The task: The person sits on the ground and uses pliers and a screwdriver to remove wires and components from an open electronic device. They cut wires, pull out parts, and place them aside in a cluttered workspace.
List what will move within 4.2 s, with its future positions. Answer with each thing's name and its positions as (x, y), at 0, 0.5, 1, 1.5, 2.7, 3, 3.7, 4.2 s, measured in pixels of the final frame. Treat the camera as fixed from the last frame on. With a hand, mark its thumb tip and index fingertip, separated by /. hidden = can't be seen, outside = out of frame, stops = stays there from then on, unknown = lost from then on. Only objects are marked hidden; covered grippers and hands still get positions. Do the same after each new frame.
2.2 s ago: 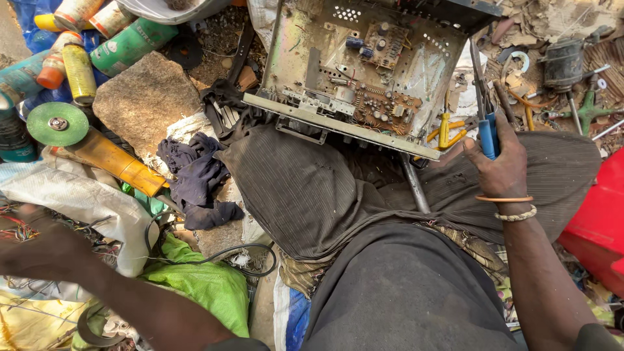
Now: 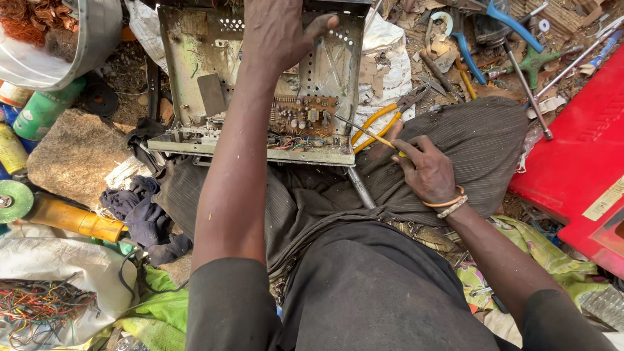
open metal electronics chassis: (261, 78) (247, 74) (250, 70) (249, 69) (246, 66) (245, 67) (255, 87) (259, 87)
yellow-handled screwdriver: (388, 143) (382, 146) (383, 154) (376, 149) (406, 130) (389, 92) (373, 87) (374, 105)
left hand: (339, 19)/outside outside outside outside outside (342, 1)/outside outside (336, 11)/outside
right hand: (397, 163)/(397, 145) (400, 165)/(375, 138) (396, 173)/(380, 147) (387, 169)/(368, 136) (424, 144)/(412, 128) (406, 103)/(394, 93) (425, 31)/(408, 46) (434, 34)/(417, 59)

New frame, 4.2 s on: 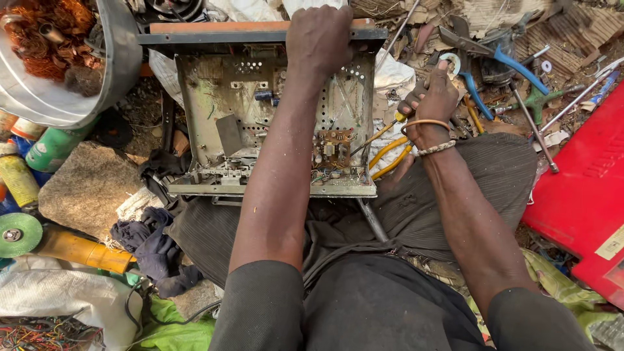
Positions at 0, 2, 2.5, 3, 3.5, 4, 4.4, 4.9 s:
open metal electronics chassis: (273, 112) hidden hidden hidden (291, 124) stops
yellow-handled screwdriver: (389, 126) (380, 93) (380, 92) (389, 96) (432, 157) (420, 152) stops
right hand: (449, 56)/(432, 81) (474, 47)/(446, 65) (455, 46)/(434, 60) (485, 61)/(450, 78) (514, 99)/(499, 110) (474, 109)/(465, 118) (477, 108)/(466, 117) (479, 108)/(463, 108)

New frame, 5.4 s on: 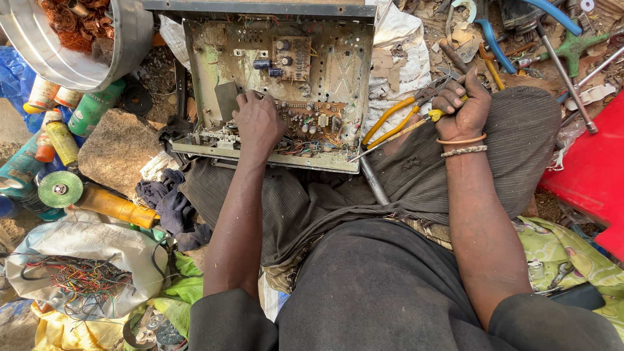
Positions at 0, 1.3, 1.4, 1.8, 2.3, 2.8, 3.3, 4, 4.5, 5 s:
open metal electronics chassis: (275, 86) (275, 86) (275, 86) (275, 86) (270, 89) (271, 94) (282, 92) (273, 90) (276, 92) (256, 93)
yellow-handled screwdriver: (417, 124) (419, 125) (418, 126) (436, 102) (351, 83) (291, 120) (414, 99) (377, 23) (384, 32) (378, 39)
brown circuit board: (311, 120) (314, 121) (313, 122) (313, 120) (308, 129) (302, 139) (331, 134) (331, 129) (324, 134) (312, 106)
left hand: (271, 114)/(269, 102) (272, 114)/(272, 108) (272, 116)/(270, 108) (282, 112)/(275, 107) (279, 102)/(275, 114) (278, 83)/(276, 93) (335, 135)/(320, 125) (325, 116)/(317, 119) (319, 123)/(313, 127) (311, 98)/(298, 98)
right hand: (479, 69)/(457, 59) (479, 70)/(466, 77) (479, 70)/(468, 81) (537, 53)/(508, 61) (411, 24)/(391, 48) (322, 76)/(325, 104) (478, 80)/(458, 100) (350, 47)/(367, 13) (367, 33)/(375, 22) (355, 40)/(367, 32)

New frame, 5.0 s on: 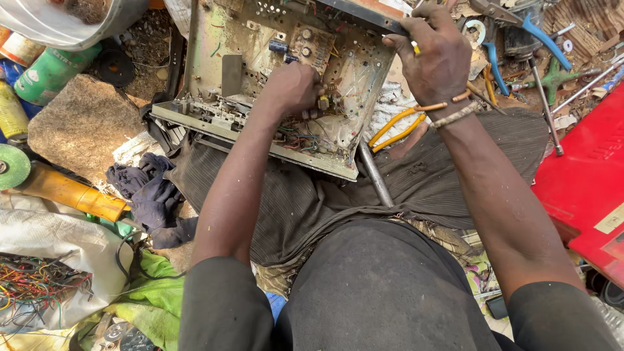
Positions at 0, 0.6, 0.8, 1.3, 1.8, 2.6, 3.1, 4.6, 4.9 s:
open metal electronics chassis: (278, 78) (277, 79) (277, 79) (277, 79) (277, 79) (277, 79) (286, 55) (274, 68) (283, 70)
blue-handled snips: (515, 29) (515, 29) (515, 29) (515, 29) (515, 29) (515, 29) (515, 29) (366, 99) (382, 109)
yellow-handled screwdriver: (415, 41) (382, 139) (379, 155) (356, 142) (382, 134) (510, 42) (498, 51) (484, 69) (484, 69)
brown circuit board: (318, 99) (321, 98) (320, 94) (320, 94) (323, 91) (294, 46) (311, 70) stops
bundle of thin colored wires: (297, 137) (297, 137) (297, 137) (297, 137) (297, 137) (297, 137) (297, 137) (322, 121) (325, 119)
left hand: (321, 92)/(306, 89) (314, 87)/(301, 85) (311, 83)/(300, 84) (308, 78)/(301, 75) (321, 84)/(310, 86) (277, 48)/(273, 50) (324, 119)/(317, 111) (311, 116)/(321, 108) (313, 114)/(327, 108)
right hand: (392, 39)/(405, 32) (422, 126)/(411, 121) (399, 166)/(397, 160) (363, 146)/(372, 141) (393, 143)/(398, 133) (509, 63)/(524, 57) (472, 62)/(490, 47) (355, 137)/(377, 97) (364, 144)/(388, 110)

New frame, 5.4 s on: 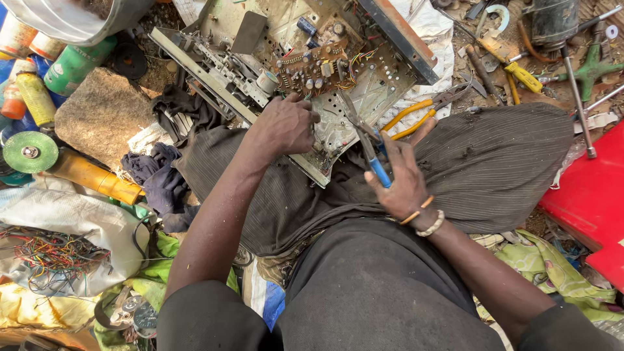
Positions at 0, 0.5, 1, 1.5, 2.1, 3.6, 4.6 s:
blue-handled snips: (367, 144) (351, 165) (342, 156) (350, 158) (349, 159) (390, 150) (377, 148)
bundle of thin colored wires: (311, 132) (305, 126) (302, 123) (300, 121) (297, 119) (297, 127) (280, 128)
left hand: (304, 135)/(308, 126) (313, 126)/(306, 119) (314, 124)/(309, 119) (310, 125)/(314, 111) (305, 115)/(295, 105) (299, 116)/(301, 114) (279, 112)/(278, 115)
right hand: (364, 177)/(385, 133) (368, 184)/(371, 150) (366, 175)/(363, 148) (366, 184)/(370, 146) (363, 185)/(369, 145) (387, 183)/(397, 150) (381, 178)/(391, 141)

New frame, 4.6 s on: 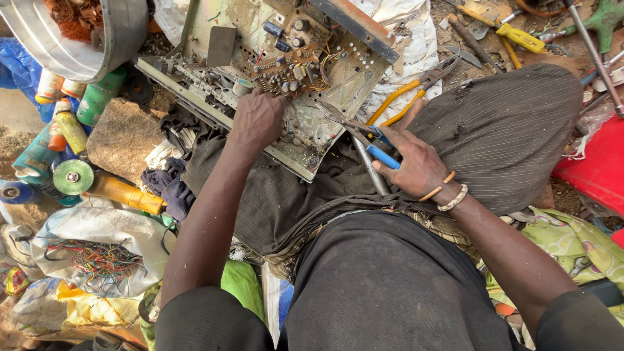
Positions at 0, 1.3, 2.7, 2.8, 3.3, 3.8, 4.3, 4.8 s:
blue-handled snips: (361, 135) (321, 138) (319, 142) (318, 142) (321, 141) (313, 142) (329, 135) (302, 151)
bundle of thin colored wires: (284, 125) (284, 113) (277, 114) (276, 115) (277, 111) (274, 102) stops
left hand: (274, 110)/(274, 113) (283, 98)/(281, 99) (269, 98)/(269, 98) (269, 98)/(270, 98) (265, 98)/(267, 92) (274, 89)/(270, 81) (270, 108)/(276, 75) (272, 101)/(270, 66)
right hand: (376, 165)/(384, 125) (343, 157)/(351, 139) (337, 167)/(349, 149) (338, 163)/(347, 139) (340, 162)/(349, 151) (329, 169)/(335, 153) (335, 163)/(340, 144) (314, 173)/(321, 140)

